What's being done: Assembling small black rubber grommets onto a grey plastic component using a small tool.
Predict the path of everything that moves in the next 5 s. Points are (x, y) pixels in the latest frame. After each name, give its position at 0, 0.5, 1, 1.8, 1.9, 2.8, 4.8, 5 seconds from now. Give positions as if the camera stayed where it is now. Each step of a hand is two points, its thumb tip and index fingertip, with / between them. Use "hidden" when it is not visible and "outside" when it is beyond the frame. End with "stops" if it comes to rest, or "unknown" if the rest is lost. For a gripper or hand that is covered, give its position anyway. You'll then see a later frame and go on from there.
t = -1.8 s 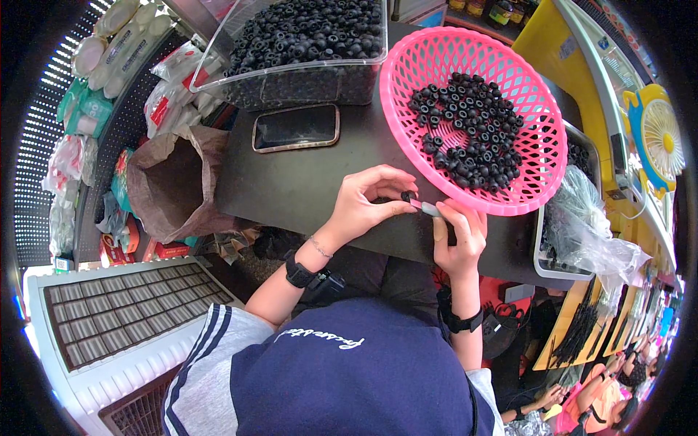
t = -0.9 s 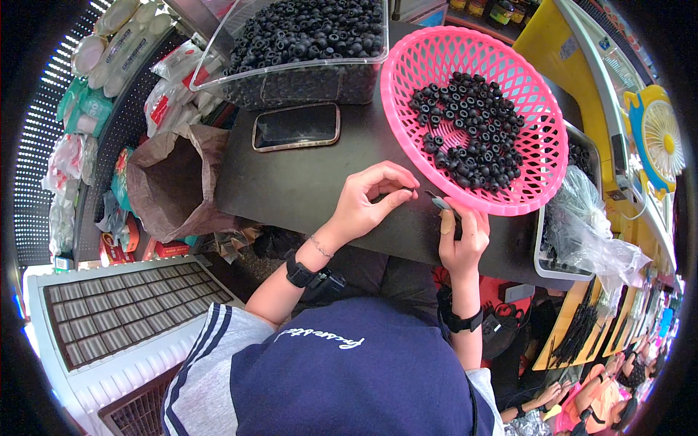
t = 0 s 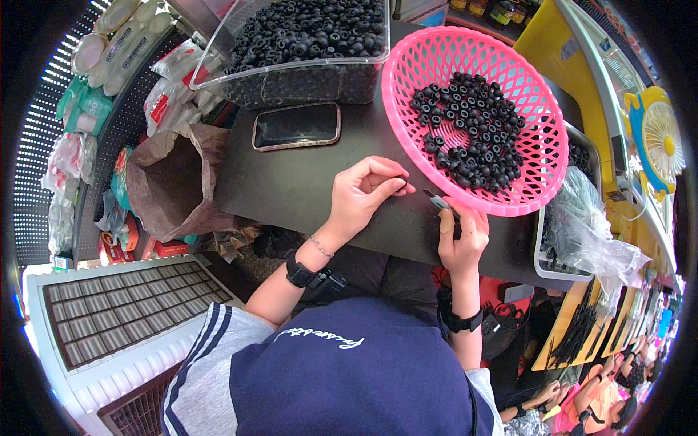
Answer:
grey craft knife: (441, 203) (440, 203) (438, 202) (432, 201) (429, 201) (417, 199) (426, 209) (426, 208)
black rubber grommet: (401, 181) (402, 176) (397, 171) (331, 38) (317, 15) hidden hidden hidden
left hand: (398, 179)/(401, 175) (397, 179)/(399, 171) (399, 180)/(397, 163) (338, 51)/(318, 18) (323, 19)/outside (444, 135)/(452, 124) (411, 207)/(409, 191) (411, 207)/(409, 192)
right hand: (446, 209)/(447, 200) (446, 209)/(447, 200) (444, 210)/(446, 199) (438, 210)/(444, 200) (437, 211)/(442, 201) (423, 208)/(430, 202) (430, 217)/(434, 204) (430, 217)/(433, 204)

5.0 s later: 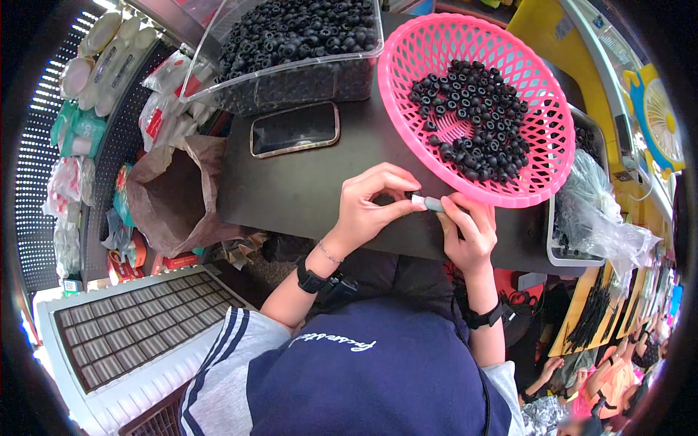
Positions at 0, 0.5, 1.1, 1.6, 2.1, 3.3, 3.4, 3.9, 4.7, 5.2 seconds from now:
grey craft knife: (434, 204) (439, 206) (448, 200) (438, 203) (437, 204) (437, 207) (436, 206) (435, 203) (449, 199) (441, 194)
left hand: (419, 204)/(416, 188) (418, 204)/(417, 188) (414, 201)/(413, 184) (423, 211)/(426, 186) (424, 212)/(423, 194) (420, 207)/(419, 186) (420, 208)/(418, 187) (420, 205)/(419, 187) (420, 199)/(420, 190) (347, 114)/(341, 105)
right hand: (438, 212)/(441, 199) (442, 212)/(446, 199) (451, 208)/(455, 194) (446, 210)/(447, 197) (444, 210)/(444, 197) (445, 216)/(444, 201) (444, 216)/(444, 201) (443, 214)/(443, 201) (455, 204)/(458, 195) (454, 200)/(454, 191)

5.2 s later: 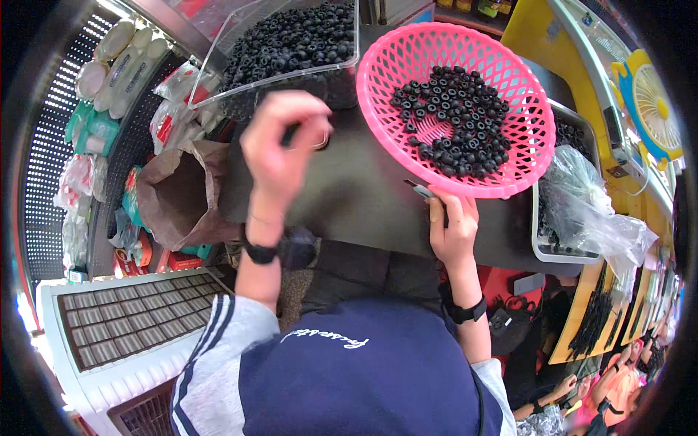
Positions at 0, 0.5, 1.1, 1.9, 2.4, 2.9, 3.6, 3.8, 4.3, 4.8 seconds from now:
black rubber grommet: hidden hidden (415, 107) (394, 178) (396, 184) (393, 184) (389, 186) (390, 185) (391, 184) (403, 195)
left hand: (325, 116)/(319, 108) (440, 136)/(451, 124) (407, 113)/(407, 86) (396, 188)/(391, 164) (398, 194)/(398, 177) (395, 195)/(388, 170) (394, 194)/(381, 182) (394, 194)/(381, 178) (389, 189)/(393, 178) (406, 205)/(405, 178)
right hand: (435, 197)/(434, 188) (423, 198)/(426, 186) (428, 195)/(430, 185) (427, 204)/(426, 191) (428, 202)/(426, 189) (425, 207)/(421, 190) (422, 207)/(420, 193) (424, 205)/(422, 192) (432, 201)/(433, 189) (432, 200)/(434, 190)

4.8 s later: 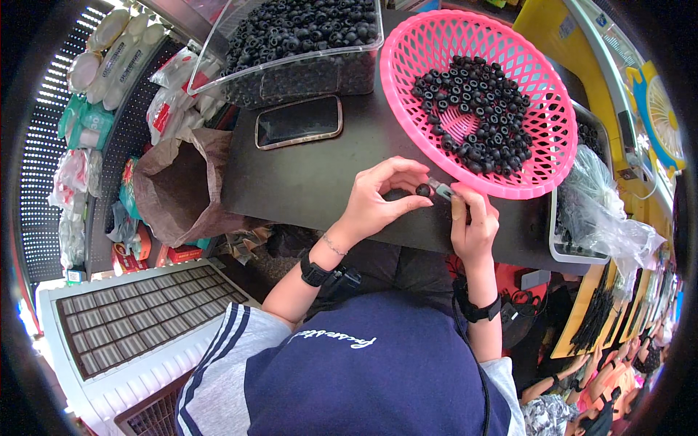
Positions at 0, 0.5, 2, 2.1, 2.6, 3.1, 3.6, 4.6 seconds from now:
black rubber grommet: (423, 190) (424, 190) (421, 189) (420, 189) (421, 186) (386, 155) hidden hidden
left hand: (426, 201)/(425, 172) (425, 203)/(428, 180) (425, 200)/(427, 183) (426, 200)/(427, 183) (422, 193)/(423, 177) (381, 154)/(377, 148) (417, 78)/(424, 60) (424, 135)/(424, 110)

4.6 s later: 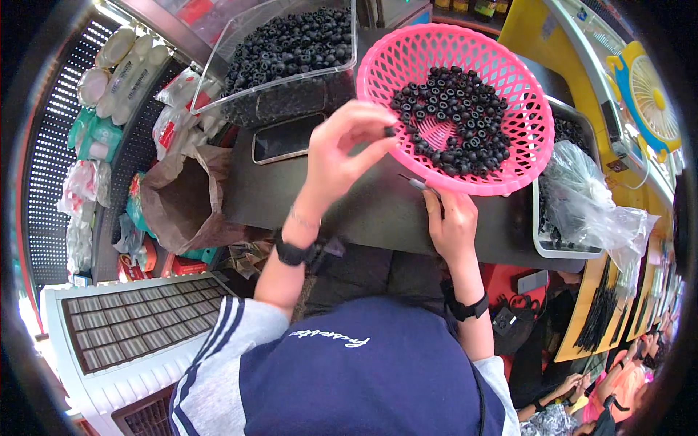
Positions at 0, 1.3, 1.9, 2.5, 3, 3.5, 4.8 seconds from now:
grey craft knife: (419, 184) (414, 196) (414, 197) (412, 196) (412, 195) (420, 202) (409, 192)
black rubber grommet: (389, 132) (392, 185) (392, 188) (392, 187) (392, 186) (391, 186) hidden
left hand: (397, 142)/(395, 119) (397, 198)/(396, 179) (395, 198)/(395, 183) (395, 196)/(396, 183) (396, 195)/(396, 184) (392, 195)/(394, 179) (440, 145)/(449, 140)
right hand: (428, 193)/(432, 184) (421, 205)/(424, 193) (421, 207)/(423, 197) (419, 207)/(422, 196) (419, 207)/(422, 197) (426, 207)/(430, 199) (417, 200)/(423, 194)

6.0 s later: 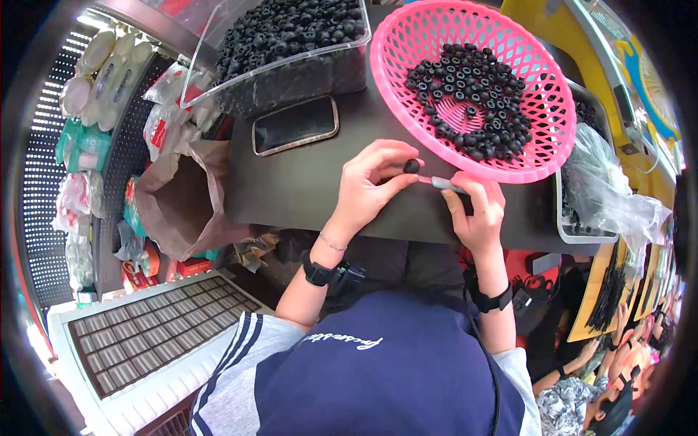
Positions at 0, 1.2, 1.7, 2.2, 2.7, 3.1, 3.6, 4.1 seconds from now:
black rubber grommet: (411, 167) (416, 179) (415, 178) (415, 180) (414, 182) (414, 182) (413, 184) (268, 43)
left hand: (411, 176)/(413, 156) (413, 189)/(415, 171) (414, 190)/(418, 171) (416, 193)/(418, 172) (416, 194)/(417, 176) (416, 194)/(417, 178) (412, 189)/(415, 178) (274, 46)/(260, 32)

